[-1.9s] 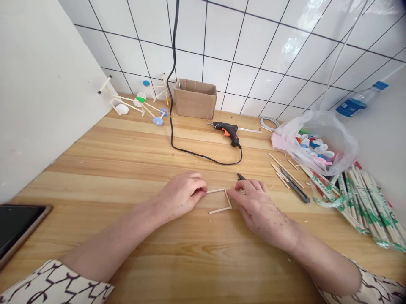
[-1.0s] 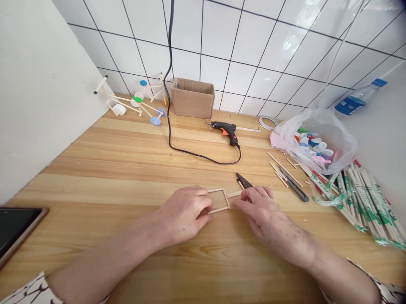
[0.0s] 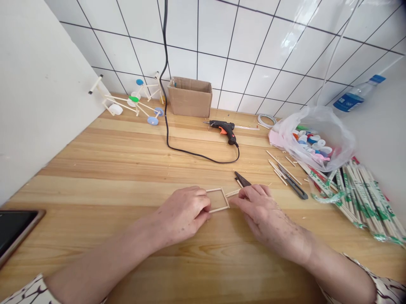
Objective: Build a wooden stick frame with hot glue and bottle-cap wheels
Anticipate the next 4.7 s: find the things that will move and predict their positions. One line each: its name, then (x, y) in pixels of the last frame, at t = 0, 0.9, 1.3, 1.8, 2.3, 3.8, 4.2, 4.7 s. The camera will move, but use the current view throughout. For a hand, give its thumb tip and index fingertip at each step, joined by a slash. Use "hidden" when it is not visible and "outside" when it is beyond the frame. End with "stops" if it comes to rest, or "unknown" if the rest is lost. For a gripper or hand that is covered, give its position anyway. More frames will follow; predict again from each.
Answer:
left hand: (207, 212)/(205, 218) (206, 211)/(205, 220) (198, 195)/(198, 200) (197, 191)/(198, 198) (198, 193)/(199, 200) (196, 205)/(197, 201) (200, 212)/(197, 202) (201, 211)/(198, 201)
right hand: (246, 208)/(229, 206) (245, 210)/(232, 212) (253, 198)/(247, 204) (250, 198)/(250, 204) (248, 201)/(237, 195) stops

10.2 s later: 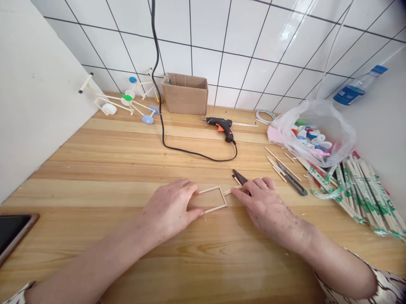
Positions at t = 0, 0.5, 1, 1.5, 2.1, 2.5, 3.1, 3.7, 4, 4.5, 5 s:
wooden stick frame: (223, 196) (223, 196) (229, 190) (229, 190) (230, 190) (233, 191) (223, 196) stops
left hand: (199, 208)/(194, 200) (199, 203)/(195, 197) (229, 201)/(228, 201) (230, 201)/(228, 198) (231, 202)/(231, 198) (231, 205)/(229, 205) (199, 184)/(199, 184) (190, 182)/(191, 183) (193, 185)/(193, 183) (191, 183)/(190, 186) (190, 182)/(190, 184)
right hand: (249, 199)/(232, 192) (248, 199)/(232, 192) (245, 200)/(233, 195) (245, 200)/(233, 195) (245, 200)/(234, 197) (259, 189)/(247, 190) (271, 183)/(262, 186) (282, 174)/(275, 175) (282, 171)/(278, 175) (286, 169)/(281, 172) (289, 168)/(285, 167)

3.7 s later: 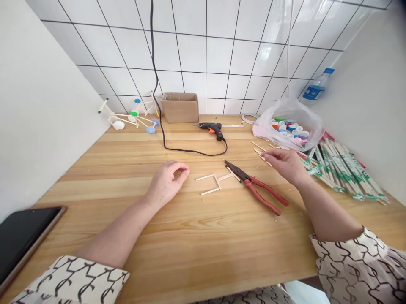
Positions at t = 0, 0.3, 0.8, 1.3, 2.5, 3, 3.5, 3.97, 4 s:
right hand: (263, 156)/(259, 159) (264, 154)/(263, 160) (268, 154)/(265, 157) (271, 153)/(269, 154) (265, 161)/(264, 160) (266, 161)/(263, 162) (267, 161)/(265, 162) (268, 164)/(265, 167) (268, 164)/(265, 167)

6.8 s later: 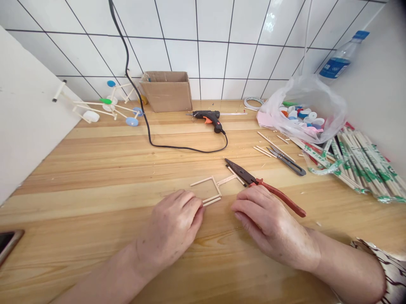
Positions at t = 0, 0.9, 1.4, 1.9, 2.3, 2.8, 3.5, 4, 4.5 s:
short wooden stick: (211, 202) (208, 202) (211, 202) (213, 205) (220, 219) (220, 231) stops
left hand: (199, 203)/(201, 212) (191, 202)/(190, 206) (199, 204)/(200, 212) (202, 206)/(204, 217) (206, 219)/(206, 232) (202, 214)/(206, 226) (196, 208)/(198, 219) (197, 208)/(199, 218) (200, 208)/(200, 220)
right hand: (241, 213)/(232, 217) (240, 212)/(231, 215) (240, 213)/(232, 216) (240, 213)/(232, 217) (235, 221)/(229, 224) (234, 224)/(236, 233) (237, 209)/(225, 205) (236, 209)/(224, 204) (239, 209)/(230, 210)

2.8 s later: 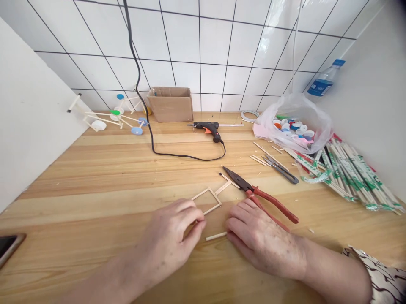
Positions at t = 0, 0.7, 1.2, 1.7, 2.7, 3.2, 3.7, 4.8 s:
left hand: (200, 220)/(203, 232) (194, 214)/(196, 225) (195, 213)/(197, 224) (198, 214)/(197, 226) (189, 201)/(190, 206) (188, 198)/(189, 203) (189, 198)/(189, 203) (209, 223)/(206, 230)
right hand: (230, 230)/(232, 238) (234, 215)/(222, 211) (233, 216)/(221, 211) (235, 215)/(227, 216) (230, 238)/(235, 245) stops

